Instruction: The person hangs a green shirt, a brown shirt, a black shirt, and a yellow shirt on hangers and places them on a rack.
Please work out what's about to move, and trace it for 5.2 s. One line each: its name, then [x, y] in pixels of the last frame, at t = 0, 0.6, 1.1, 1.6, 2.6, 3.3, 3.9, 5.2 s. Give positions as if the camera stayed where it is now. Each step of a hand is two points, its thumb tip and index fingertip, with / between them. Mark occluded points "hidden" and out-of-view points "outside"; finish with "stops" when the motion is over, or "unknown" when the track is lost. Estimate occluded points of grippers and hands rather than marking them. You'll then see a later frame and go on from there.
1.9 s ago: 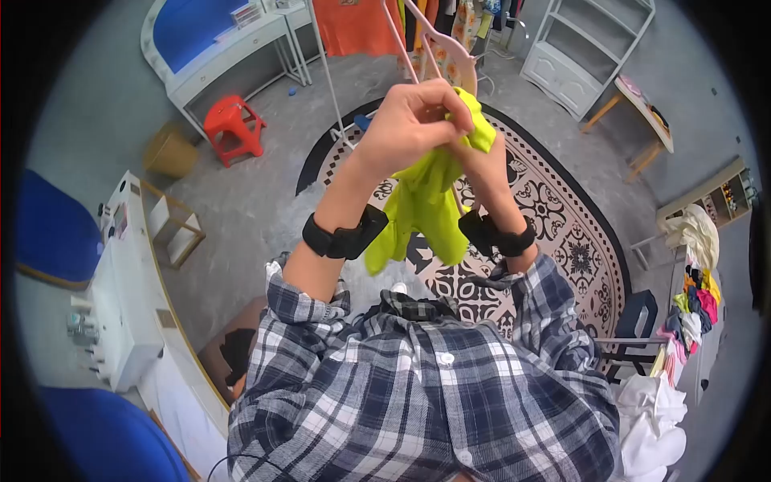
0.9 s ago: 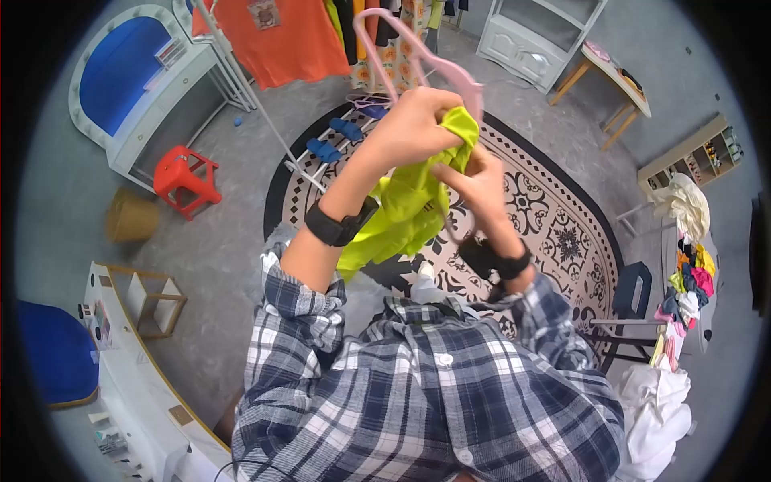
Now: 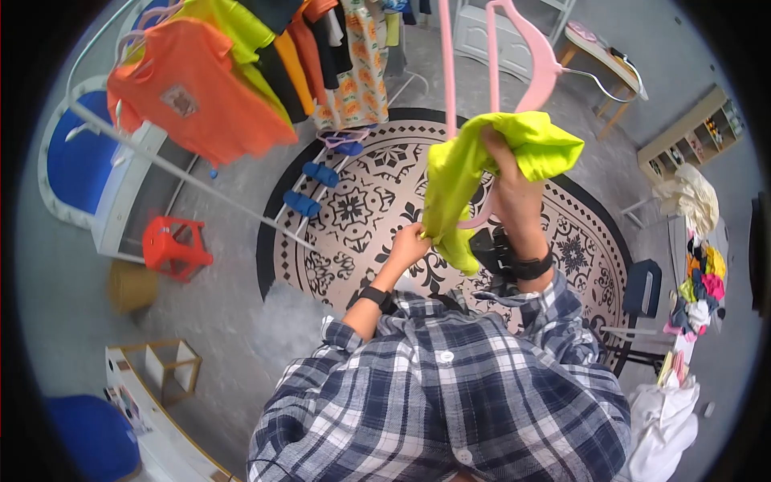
lime green T-shirt: [472, 163] [410, 128] [449, 76] [543, 62] outside [607, 45] [672, 100] [668, 92]
pink plastic hanger: [506, 87] [518, 109] [519, 71] [554, 56] outside [614, 34] [680, 97] [673, 82]
left hand: [426, 239]/[425, 235] [407, 79]/[411, 71] [467, 47]/[463, 43] [544, 45]/[542, 39] outside [592, 22]/[590, 21] [668, 91]/[668, 89] [654, 77]/[658, 74]
right hand: [485, 135]/[488, 127] [535, 173]/[548, 144] [546, 120]/[538, 103] [564, 91]/[557, 76] [525, 25]/[526, 36] [630, 59]/[629, 60] [682, 108]/[682, 107] [681, 100]/[681, 100]

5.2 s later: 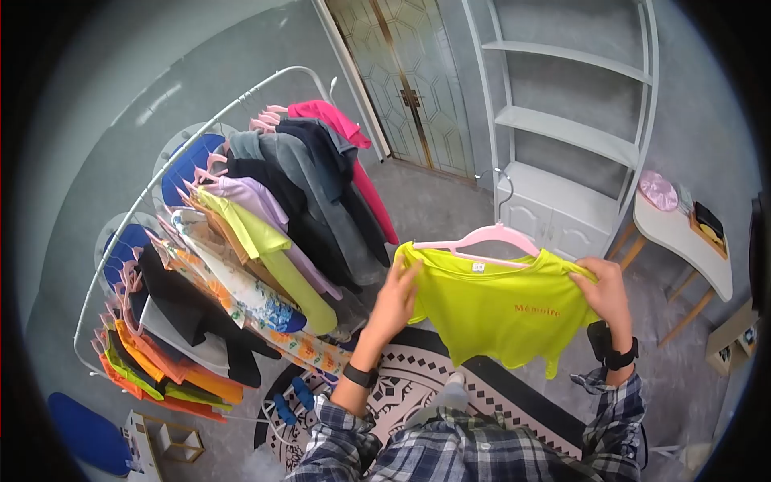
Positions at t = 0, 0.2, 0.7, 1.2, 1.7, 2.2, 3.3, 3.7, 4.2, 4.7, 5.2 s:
lime green T-shirt: [496, 307] [485, 276] [390, 125] [319, 102] [350, 109] hidden hidden hidden hidden hidden hidden
pink plastic hanger: [494, 241] [473, 201] [355, 81] [282, 98] [290, 89] hidden hidden hidden hidden hidden hidden
left hand: [415, 289]/[421, 260] [442, 273]/[449, 247] [420, 138]/[401, 115] [375, 124]/[348, 112] [432, 224]/[425, 208] [589, 364]/[592, 358] unknown
right hand: [575, 277]/[578, 268] [552, 239]/[553, 237] [427, 98]/[426, 99] [325, 92]/[320, 92] [404, 144]/[402, 138] [593, 418]/[591, 419] unknown

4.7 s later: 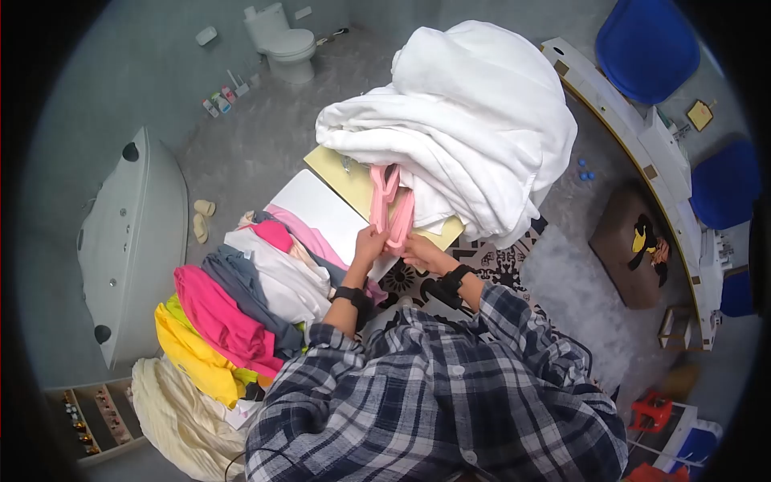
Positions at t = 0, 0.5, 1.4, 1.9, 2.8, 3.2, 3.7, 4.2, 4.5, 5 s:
pink plastic hanger: [382, 199] [377, 196] [517, 177] [646, 268] [679, 275] [691, 275] [691, 286] [684, 288] [697, 284] [723, 298]
brown shirt with lime patch: [660, 252] [660, 252] [660, 252] [660, 252] [660, 252] [660, 252] [660, 252] [663, 254] [689, 260] [709, 292]
left hand: [387, 233]/[385, 237] [357, 214]/[355, 218] [413, 125]/[409, 148] [642, 217]/[639, 222] [662, 237]/[659, 236] [676, 244]/[671, 242] [685, 249]/[680, 243] [676, 254]/[676, 251] [701, 258]/[702, 257] [720, 275]/[719, 277]
right hand: [402, 242]/[398, 240] [403, 208]/[395, 213] [576, 218]/[569, 204] [647, 295]/[640, 303] [680, 283]/[677, 287] [691, 281]/[688, 284] [692, 287]/[690, 289] [685, 287]/[683, 288] [697, 282]/[695, 282] [718, 291]/[718, 291]

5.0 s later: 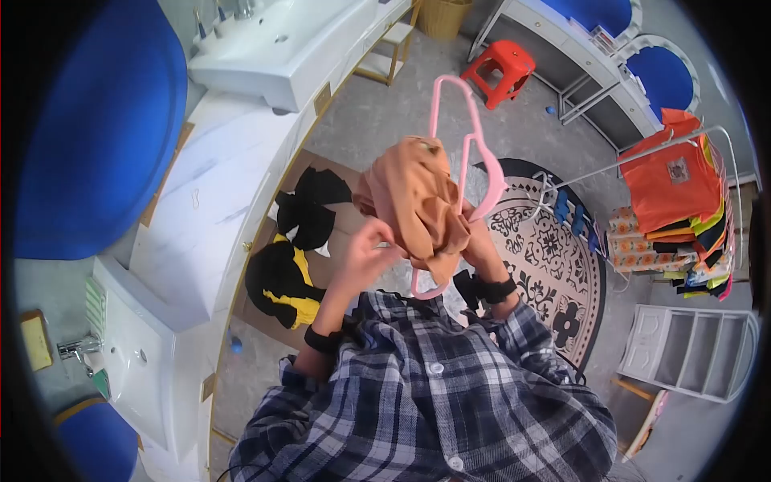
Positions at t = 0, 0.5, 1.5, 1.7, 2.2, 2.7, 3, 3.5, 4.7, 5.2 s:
pink plastic hanger: [470, 163] [543, 167] [541, 148] [553, 144] [567, 165] [578, 180] [585, 184] [548, 172] [494, 212] [487, 227]
brown shirt with lime patch: [416, 199] [450, 220] [442, 229] [451, 220] [471, 240] [479, 250] [477, 251] [448, 222] [434, 197] [458, 197]
left hand: [408, 261]/[405, 240] [404, 226]/[412, 204] [428, 299]/[431, 311] [398, 276]/[392, 273] [439, 204]/[449, 215] [465, 204]/[470, 220] [432, 250]/[424, 258] [401, 161]/[400, 146] [418, 158]/[423, 137] [476, 190]/[485, 147]
right hand: [445, 209]/[442, 199] [503, 218]/[517, 215] [503, 174]/[502, 177] [522, 173]/[524, 180] [536, 227]/[537, 224] [549, 243]/[548, 237] [554, 249]/[554, 244] [545, 248]/[552, 239] [514, 259]/[511, 257] [502, 245]/[498, 245]

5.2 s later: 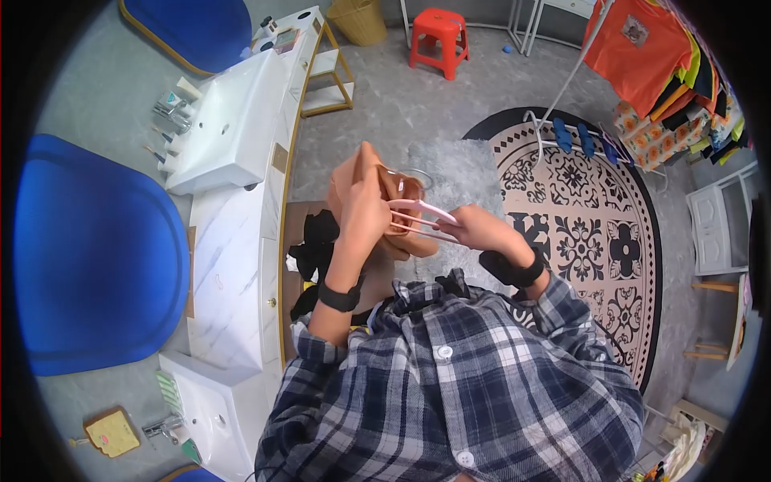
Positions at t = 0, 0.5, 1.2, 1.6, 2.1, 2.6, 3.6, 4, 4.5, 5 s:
pink plastic hanger: [422, 217] [444, 194] [432, 128] [588, 132] [633, 137] [665, 113] [709, 128] [723, 140] [729, 145] [738, 152]
brown shirt with lime patch: [385, 205] [393, 217] [422, 184] [573, 167] [626, 155] [655, 120] [717, 157] [720, 150] [725, 147] [736, 159]
left hand: [381, 195]/[368, 154] [380, 192]/[376, 179] [355, 137]/[347, 133] [541, 122]/[535, 116] [601, 109]/[598, 107] [640, 95]/[640, 94] [694, 111]/[693, 110] [712, 125]/[711, 123] [720, 133]/[719, 132] [732, 138]/[731, 138]
right hand: [443, 226]/[445, 227] [467, 219]/[453, 203] [534, 180]/[533, 177] [624, 144]/[635, 157] [670, 148]/[677, 163] [682, 131]/[686, 136] [739, 200]/[739, 203] [736, 164]/[737, 167] [736, 155]/[738, 160] unknown

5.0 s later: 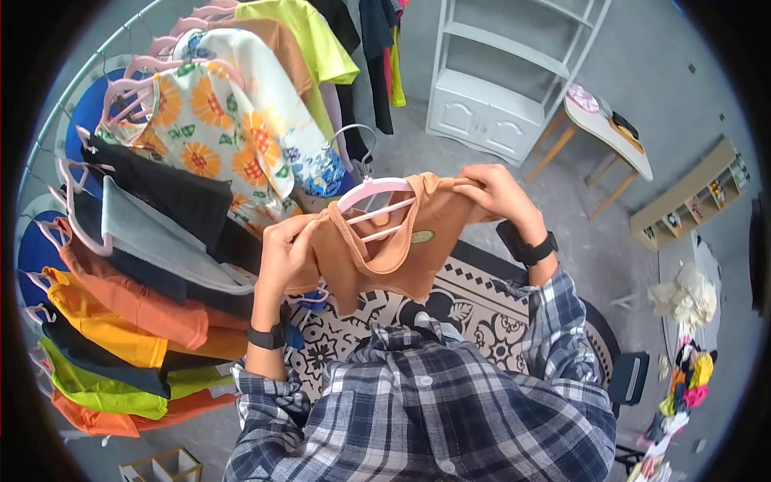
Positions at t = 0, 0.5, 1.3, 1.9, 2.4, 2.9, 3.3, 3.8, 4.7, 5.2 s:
pink plastic hanger: [373, 195] [438, 128] [433, 51] outside outside outside outside outside hidden hidden
brown shirt with lime patch: [385, 247] [452, 183] [419, 86] [480, 48] outside outside [328, 11] [348, 13] hidden hidden
left hand: [314, 222]/[316, 217] [362, 162]/[357, 148] [364, 67]/[357, 66] outside [327, 12]/[330, 1] [310, 13]/[313, 2] [318, 9]/outside [330, 6]/outside [593, 257]/[593, 254] [646, 297]/[646, 298]
right hand: [460, 189]/[462, 184] [513, 131]/[512, 130] [503, 48]/[491, 45] [577, 16]/[574, 22] outside outside outside outside [602, 289]/[598, 291] [656, 331]/[655, 332]

